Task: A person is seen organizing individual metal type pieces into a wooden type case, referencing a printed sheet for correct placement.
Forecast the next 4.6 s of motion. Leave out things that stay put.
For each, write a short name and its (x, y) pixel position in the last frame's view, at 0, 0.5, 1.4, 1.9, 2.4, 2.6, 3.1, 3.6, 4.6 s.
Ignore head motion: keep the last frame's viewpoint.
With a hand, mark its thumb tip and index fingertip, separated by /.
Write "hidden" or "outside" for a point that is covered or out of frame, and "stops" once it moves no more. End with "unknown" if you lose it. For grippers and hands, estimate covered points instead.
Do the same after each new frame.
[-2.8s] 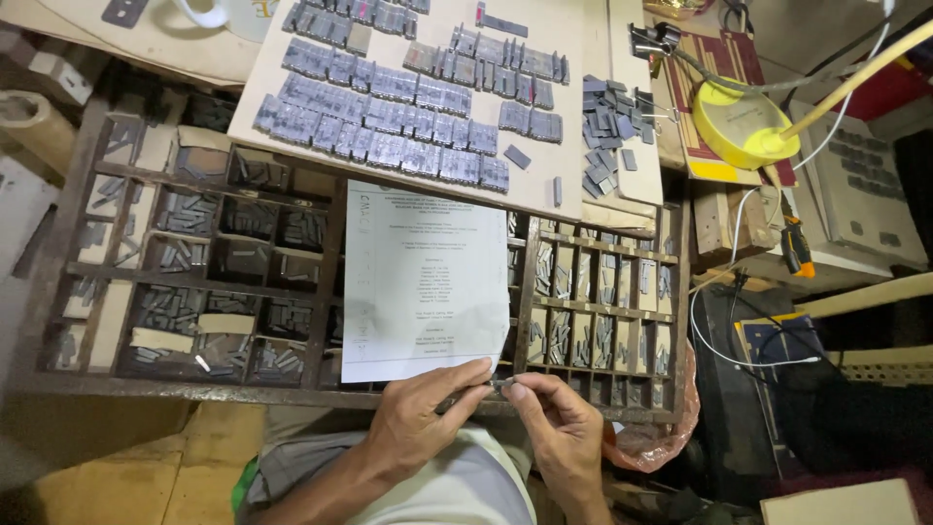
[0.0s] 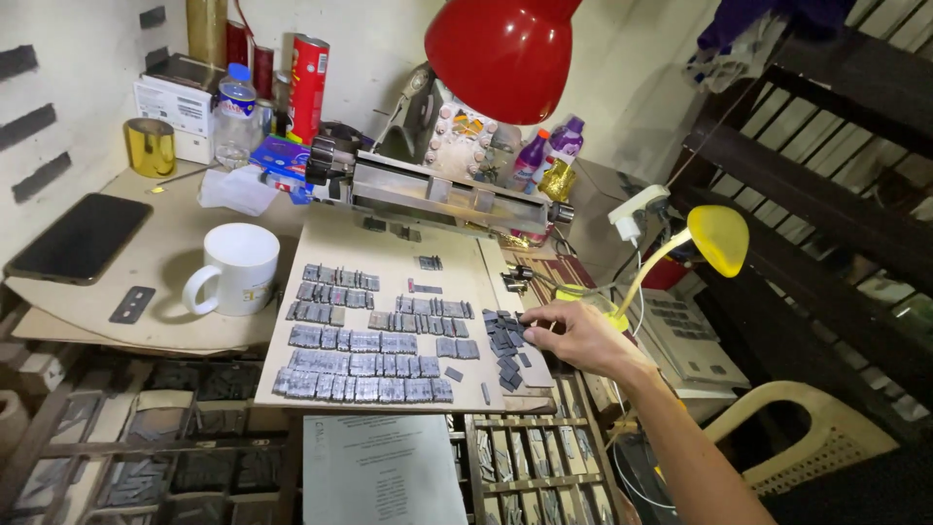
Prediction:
right hand: (528, 333)/(518, 322) (473, 280)/(473, 278) (413, 267)/(428, 283) (408, 265)/(429, 276) (588, 349)/(585, 340) (589, 350)/(582, 347) (507, 303)/(486, 278) (459, 286)/(440, 252) (591, 459)/(574, 481)

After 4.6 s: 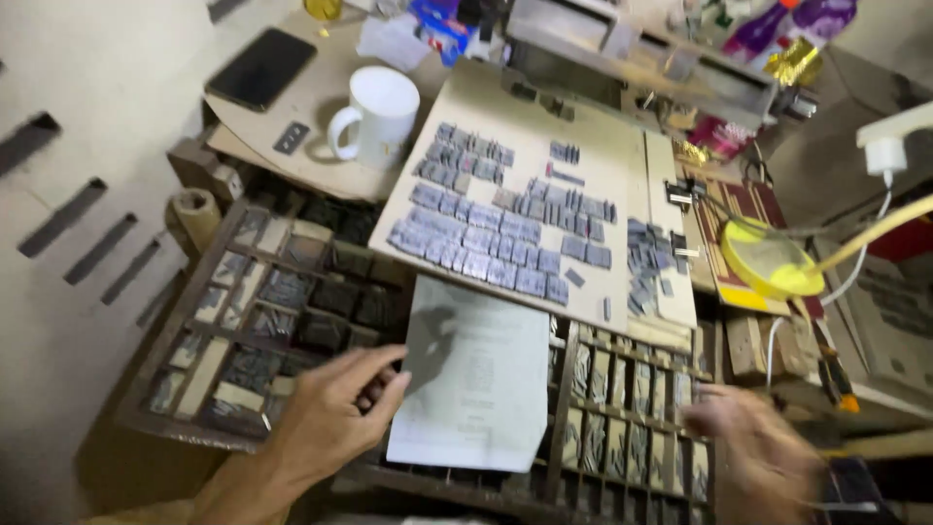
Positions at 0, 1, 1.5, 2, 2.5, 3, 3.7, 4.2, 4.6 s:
printed white paper sheet: (474, 376) (559, 404) (559, 410) (560, 415) (560, 421) (502, 399) (474, 371) stops
left hand: (403, 383)/(408, 349) (429, 305)/(435, 292) (430, 333)/(425, 328) (457, 326)/(436, 336) (458, 284)/(469, 258) (417, 282)/(436, 257) (410, 443)/(418, 421) (483, 487)/(487, 471) (478, 480)/(483, 460)
right hand: (714, 398)/(682, 411) (611, 445)/(613, 449) unknown

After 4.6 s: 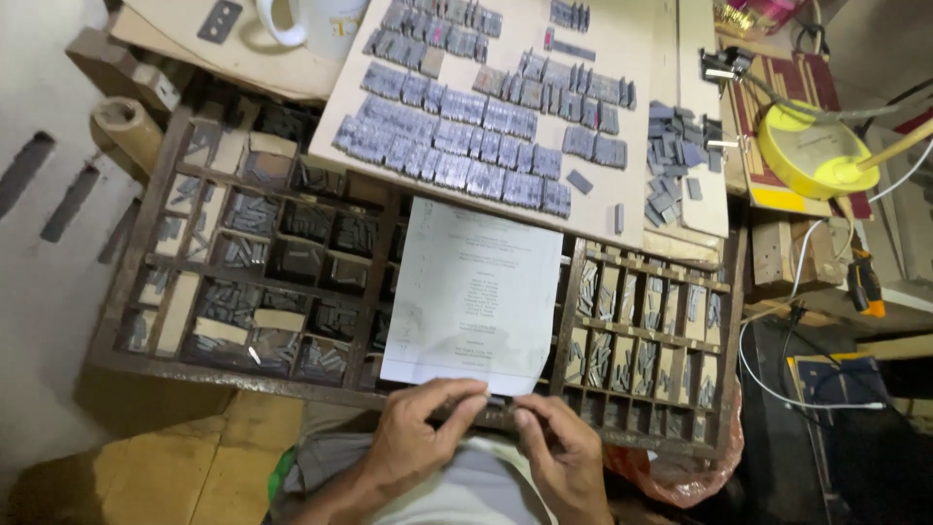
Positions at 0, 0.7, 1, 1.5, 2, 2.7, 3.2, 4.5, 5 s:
left hand: (482, 409)/(486, 388) (497, 427)/(506, 399) (490, 408)/(496, 395) (475, 392)/(483, 380) (474, 403)/(485, 379) (477, 399)/(485, 379) (474, 400)/(486, 385) (559, 433)/(577, 393) (502, 396)/(522, 382)
right hand: (519, 420)/(509, 404) (514, 406)/(497, 417) (554, 384)/(544, 380) (608, 294)/(607, 287) (610, 288)/(609, 284) (614, 302)/(611, 292) (617, 294)/(610, 295) (562, 399)/(551, 402) (665, 359)/(658, 335)

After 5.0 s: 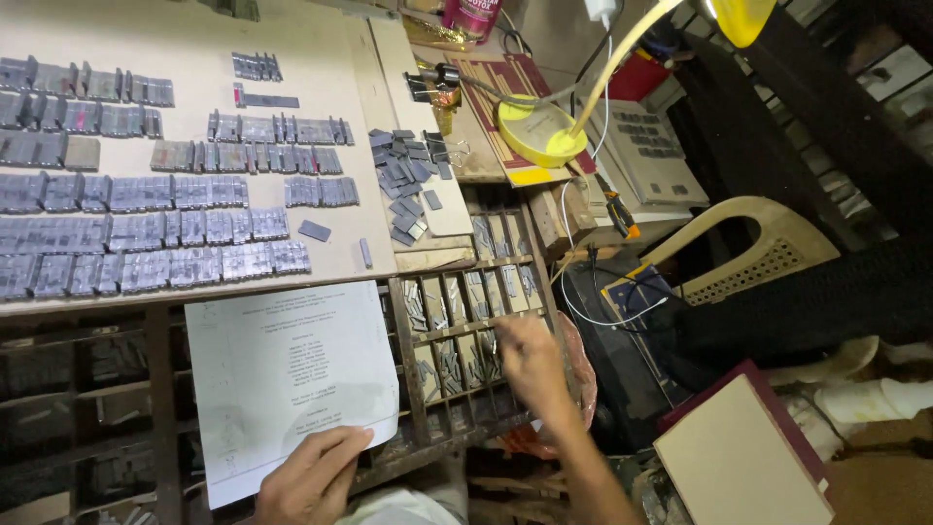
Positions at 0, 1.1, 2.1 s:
left hand: (357, 459)/(370, 435) (347, 445)/(352, 424) (415, 425)/(425, 399)
right hand: (501, 345)/(489, 326) (509, 288)/(504, 292) (446, 409)/(438, 384)

